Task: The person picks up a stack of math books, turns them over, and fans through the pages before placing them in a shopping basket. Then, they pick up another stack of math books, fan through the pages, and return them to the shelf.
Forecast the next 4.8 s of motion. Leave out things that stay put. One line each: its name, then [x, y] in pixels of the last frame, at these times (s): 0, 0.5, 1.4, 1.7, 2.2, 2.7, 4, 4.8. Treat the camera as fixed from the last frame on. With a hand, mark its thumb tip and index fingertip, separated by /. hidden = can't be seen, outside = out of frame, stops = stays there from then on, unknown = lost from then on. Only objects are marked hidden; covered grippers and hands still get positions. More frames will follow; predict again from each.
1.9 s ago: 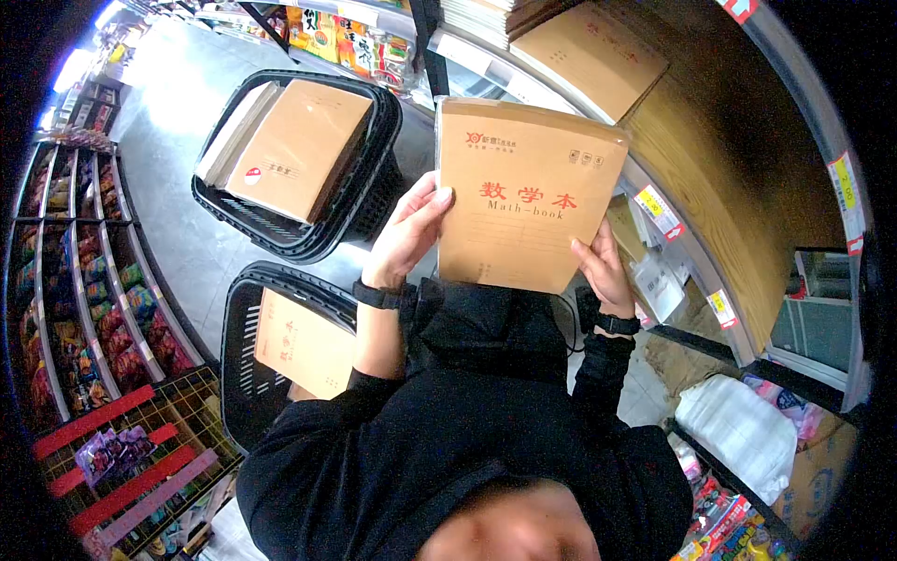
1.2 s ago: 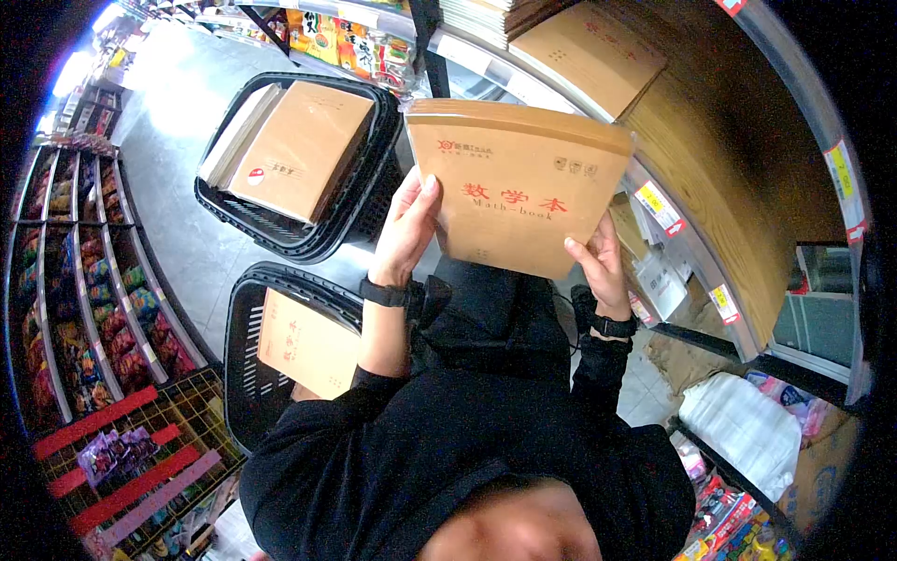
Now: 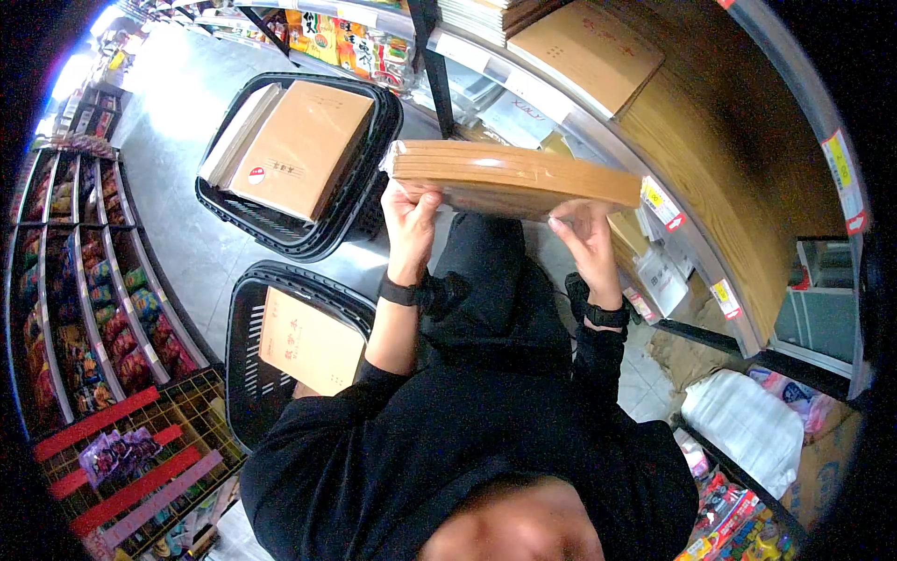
plastic-wrapped stack of brown math books: [510, 182] [527, 183] [534, 191] [573, 210] [654, 241] [667, 236] [578, 159] [581, 171]
left hand: [430, 187]/[434, 178] [475, 197]/[451, 186] [462, 182]/[453, 161] [508, 187]/[504, 167] [604, 198]/[607, 178] [611, 199]/[616, 174] [456, 131]/[501, 111] [492, 146]/[479, 125]
right hand: [554, 222]/[563, 208] [571, 208]/[581, 174] [588, 219]/[611, 180] [621, 247]/[650, 214] [689, 298]/[717, 270] [701, 295]/[729, 259] [642, 248]/[685, 226] [647, 266]/[667, 237]

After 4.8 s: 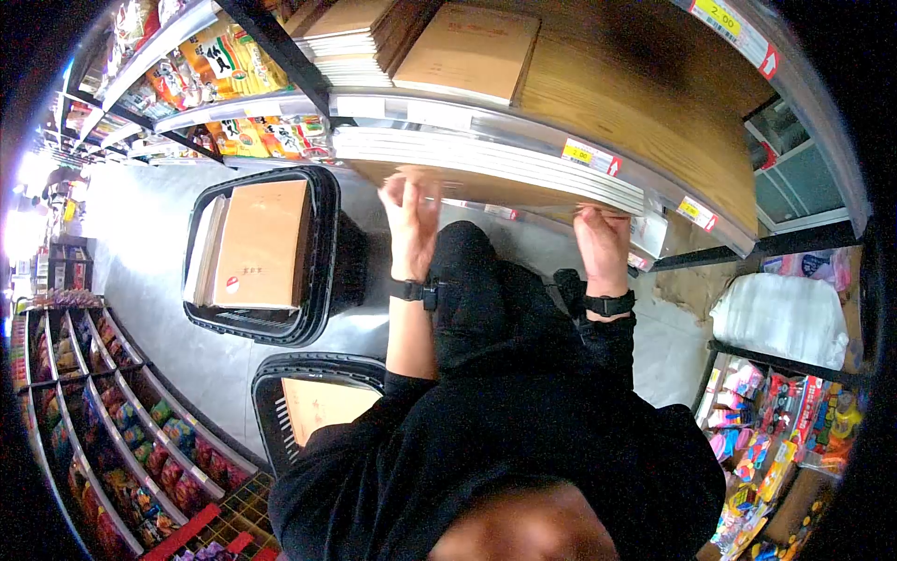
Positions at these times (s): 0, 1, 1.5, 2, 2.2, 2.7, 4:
plastic-wrapped stack of brown math books: [491, 168] [540, 170] [575, 168] [529, 160] [518, 159] [524, 156] [529, 157]
left hand: [407, 184]/[394, 168] [478, 172]/[436, 143] [515, 165]/[472, 134] [457, 161]/[428, 133] [438, 160]/[419, 133] [447, 160]/[424, 131] [392, 112]/[416, 107]
right hand: [587, 223]/[595, 187] [617, 174]/[624, 154] [659, 177]/[635, 154] [611, 186]/[630, 153] [586, 186]/[618, 147] [596, 185]/[619, 149] [605, 192]/[634, 170]

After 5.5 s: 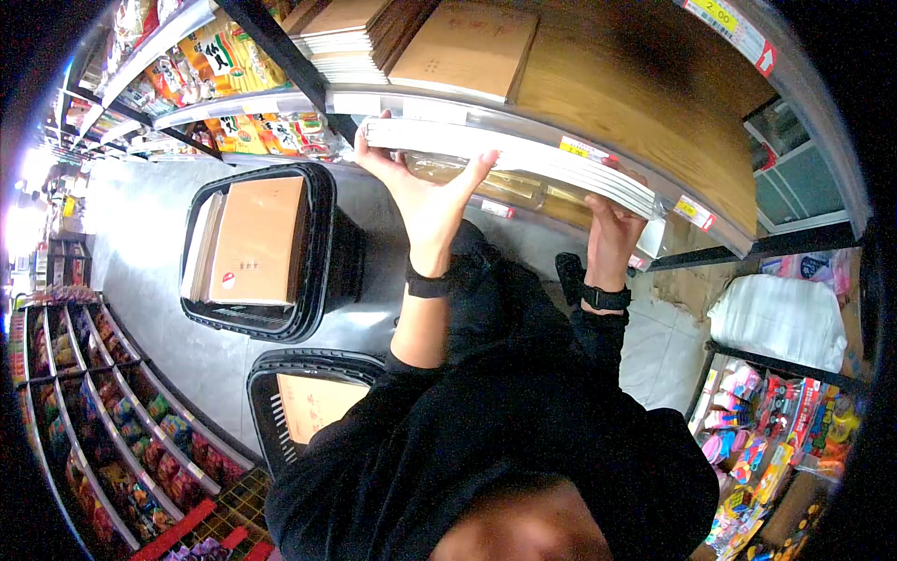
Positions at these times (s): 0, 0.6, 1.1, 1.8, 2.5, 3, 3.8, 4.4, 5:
plastic-wrapped stack of brown math books: [516, 161] [510, 182] [513, 183] [528, 183] [531, 177] [533, 176] [539, 181] [541, 178] [532, 179]
left hand: [492, 154]/[371, 122] [433, 193]/[404, 167] [436, 196]/[398, 181] [471, 196]/[431, 176] [477, 194]/[443, 174] [481, 191]/[443, 177] [495, 189]/[465, 167] [496, 193]/[466, 186] [511, 201]/[478, 187]
right hand: [587, 196]/[616, 166] [584, 210]/[604, 175] [653, 206]/[628, 159] [659, 175]/[628, 155] [668, 171]/[631, 156] [648, 167]/[653, 152] [584, 197]/[600, 174] [594, 197]/[608, 172] [549, 189]/[561, 162]

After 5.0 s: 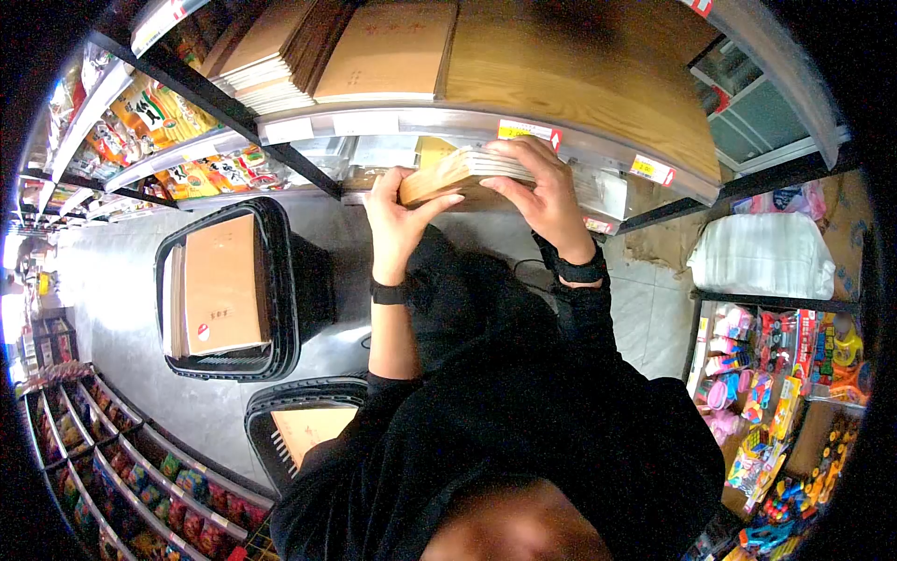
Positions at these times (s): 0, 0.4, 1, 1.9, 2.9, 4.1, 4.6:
plastic-wrapped stack of brown math books: [469, 174] [483, 179] [481, 171] [474, 180] [490, 173] [503, 166] [480, 175]
left hand: [454, 200]/[419, 193] [469, 203]/[425, 188] [444, 197]/[408, 200] [411, 212]/[379, 191] [430, 169]/[375, 157] [416, 171]/[375, 148] [483, 198]/[432, 142]
right hand: [488, 182]/[495, 151] [502, 179]/[507, 149] [467, 196]/[448, 165] [559, 185]/[564, 162] [583, 177]/[581, 149] [591, 163]/[603, 143] [519, 179]/[539, 157]

